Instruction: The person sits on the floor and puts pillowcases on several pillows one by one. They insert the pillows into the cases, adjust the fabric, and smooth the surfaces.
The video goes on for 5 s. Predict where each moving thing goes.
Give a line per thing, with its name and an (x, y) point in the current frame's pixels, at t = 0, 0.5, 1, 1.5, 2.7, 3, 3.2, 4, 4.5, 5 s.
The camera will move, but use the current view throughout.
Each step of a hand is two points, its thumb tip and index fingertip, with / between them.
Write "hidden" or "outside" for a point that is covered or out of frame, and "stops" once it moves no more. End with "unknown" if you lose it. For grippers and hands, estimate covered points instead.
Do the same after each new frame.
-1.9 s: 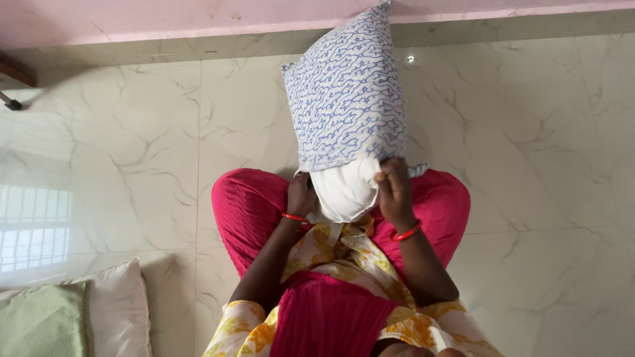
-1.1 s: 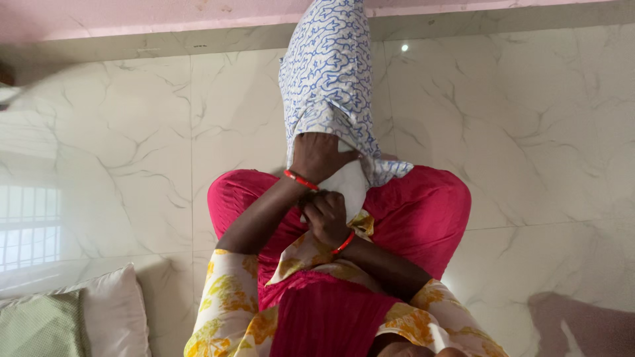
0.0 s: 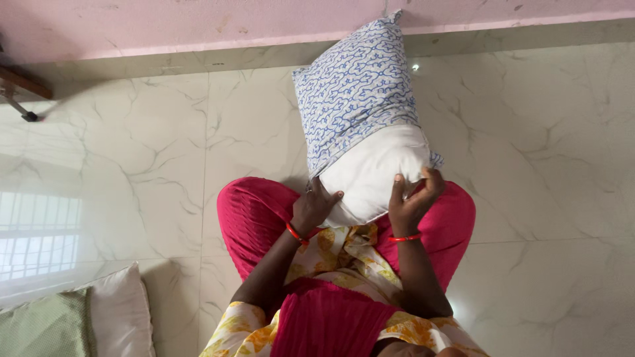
white pillow: (373, 171) (386, 170) (344, 150) (360, 178) (334, 165) (303, 173) (302, 176) (346, 183) (343, 179) (336, 164)
blue and white patterned pillowcase: (355, 87) (354, 87) (344, 74) (362, 89) (356, 72) (325, 82) (310, 88) (355, 87) (332, 89) (332, 70)
left hand: (339, 195)/(317, 182) (317, 192)/(313, 182) (326, 191)/(312, 160) (345, 181)/(334, 147) (350, 116)/(318, 71) (291, 116)/(274, 92) (281, 149)/(262, 122) (310, 174)/(311, 161) (342, 146)/(307, 93) (345, 103)/(306, 63)
right hand: (398, 176)/(419, 171) (347, 207)/(333, 186) (373, 154)/(367, 160) (369, 212)/(398, 187) (311, 234)/(310, 225) (338, 224)/(344, 193) (360, 206)/(352, 200) (347, 202)/(360, 178) (310, 215)/(319, 199) (320, 213)/(323, 191)

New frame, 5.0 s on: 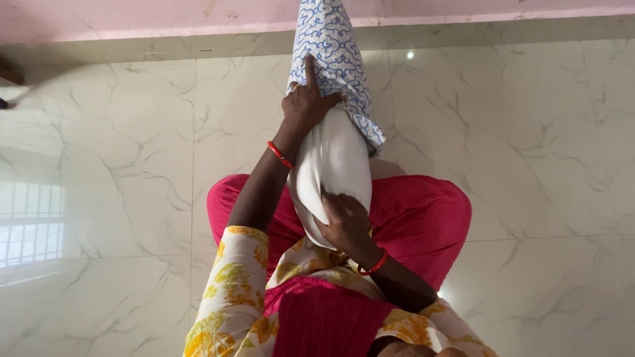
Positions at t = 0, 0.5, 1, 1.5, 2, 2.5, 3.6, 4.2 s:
white pillow: (333, 164) (360, 157) (375, 152) (329, 162) (329, 169) (345, 166) (308, 157) (357, 135)
blue and white patterned pillowcase: (330, 61) (365, 57) (378, 71) (346, 68) (366, 78) (365, 66) (312, 75) (361, 36)
left hand: (343, 98)/(303, 53) (320, 148)/(315, 133) (311, 154)/(318, 156) (308, 143)/(289, 124) (362, 210)/(352, 199) (368, 226)/(364, 214) (272, 163)/(266, 146) (331, 189)/(324, 166)
right hand: (316, 213)/(320, 191) (385, 186)/(400, 168) (421, 175)/(447, 164) (359, 207)/(364, 203) (328, 170)/(372, 118) (347, 106)/(383, 61) (348, 154)/(343, 164) (388, 113)/(396, 117)

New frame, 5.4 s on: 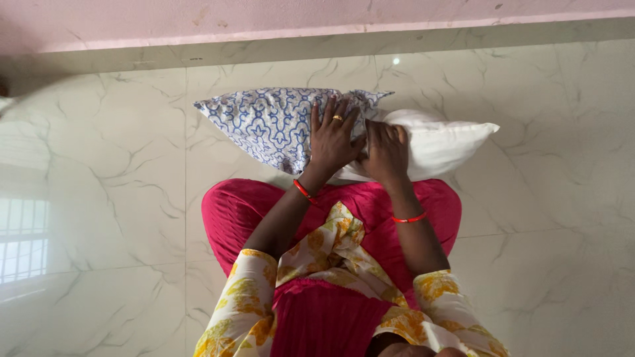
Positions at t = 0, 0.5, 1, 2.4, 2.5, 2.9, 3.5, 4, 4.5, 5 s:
white pillow: (429, 142) (417, 142) (380, 134) (377, 135) (374, 130) (384, 91) (379, 85) (378, 86) (388, 135) (408, 122)
blue and white patterned pillowcase: (278, 124) (273, 122) (258, 121) (262, 122) (260, 118) (278, 82) (293, 84) (292, 85) (283, 107) (283, 101)
left hand: (362, 136)/(356, 108) (328, 119)/(328, 96) (278, 112)/(276, 91) (300, 130)/(288, 103) (296, 128)/(279, 100) (313, 146)/(292, 113) (310, 157)/(300, 149) (313, 162)/(304, 157) (312, 148)/(290, 133) (340, 133)/(320, 96)
right hand: (356, 146)/(366, 123) (356, 138)/(370, 133) (364, 134)/(377, 131) (348, 153)/(365, 122) (340, 168)/(355, 129) (359, 137)/(377, 108) (354, 138)/(359, 134) (369, 129)/(364, 141) (368, 136)/(363, 149) (336, 141)/(349, 110)

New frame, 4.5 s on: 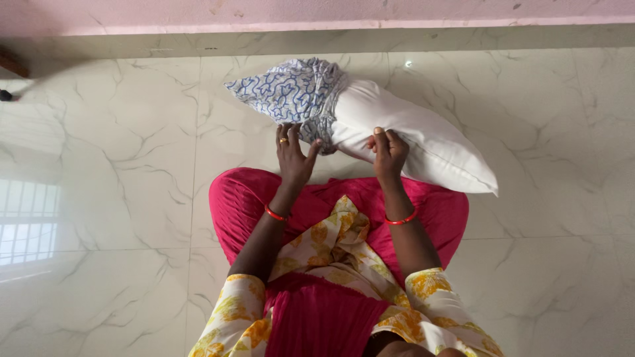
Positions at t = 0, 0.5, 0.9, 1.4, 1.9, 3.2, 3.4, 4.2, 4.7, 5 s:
white pillow: (397, 129) (420, 101) (407, 99) (383, 109) (411, 106) (336, 139) (336, 139) (326, 155) stops
blue and white patterned pillowcase: (293, 97) (293, 91) (294, 93) (283, 89) (291, 114) (328, 51) (341, 91) (345, 100) (342, 112) (342, 112)
left hand: (320, 140)/(299, 124) (348, 126)/(331, 87) (315, 109)/(319, 84) (264, 113)/(265, 93) (274, 115)/(260, 104) (288, 35)/outside (284, 113)/(271, 84) (278, 115)/(266, 129) (284, 134)/(286, 115) (285, 115)/(288, 118)
right hand: (377, 129)/(371, 143) (344, 133)/(359, 103) (344, 131)/(365, 101) (363, 137)/(370, 115) (421, 126)/(432, 108) (328, 185)/(329, 173) (340, 165)/(336, 165) (416, 113)/(420, 105) (412, 122)/(418, 118) (409, 123)/(415, 120)

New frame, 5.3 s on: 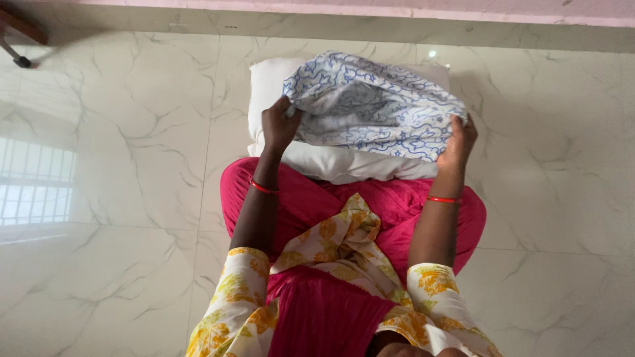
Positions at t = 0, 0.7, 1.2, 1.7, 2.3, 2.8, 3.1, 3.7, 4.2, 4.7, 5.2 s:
blue and white patterned pillowcase: (372, 106) (432, 44) (363, 106) (362, 109) (364, 99) (369, 148) (371, 153) (366, 134) (367, 136) (368, 133) (393, 150)
left hand: (298, 109)/(288, 112) (261, 9)/outside (269, 124)/(270, 99) (280, 125)/(281, 111) (271, 118)/(276, 108) (262, 191)/(277, 178) (271, 173)/(276, 161) (312, 82)/(304, 87) (318, 68)/(326, 74) (286, 85)/(293, 94) (282, 153)/(287, 142)
right hand: (452, 116)/(453, 109) (578, 77)/(588, 48) (450, 146)/(459, 136) (440, 153)/(444, 144) (454, 139)/(457, 126) (452, 214)/(444, 204) (473, 212)/(474, 209) (447, 108)/(453, 112) (453, 100)/(440, 100) (462, 111)/(462, 108) (525, 132)/(522, 125)

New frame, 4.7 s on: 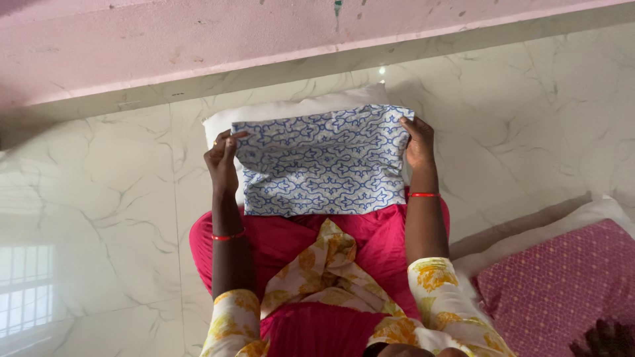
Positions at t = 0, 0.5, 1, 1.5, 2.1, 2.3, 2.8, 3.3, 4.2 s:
blue and white patterned pillowcase: (322, 162) (341, 175) (338, 173) (337, 92) (320, 137) (321, 136) (314, 138) (319, 138) (321, 137)
left hand: (233, 137)/(242, 143) (235, 203)/(239, 191) (203, 148)/(214, 163) (196, 54)/(189, 42) (261, 192)/(262, 184) (262, 189)/(263, 185) (250, 178)/(240, 186) (250, 183)/(245, 181) (257, 193)/(254, 195)
right hand: (403, 121)/(402, 119) (453, 131)/(450, 125) (480, 148)/(481, 149) (483, 53)/(481, 57) (390, 170)/(393, 168) (396, 160)/(399, 166) (391, 161)/(402, 167) (399, 152)/(409, 154) (398, 169)/(407, 161)

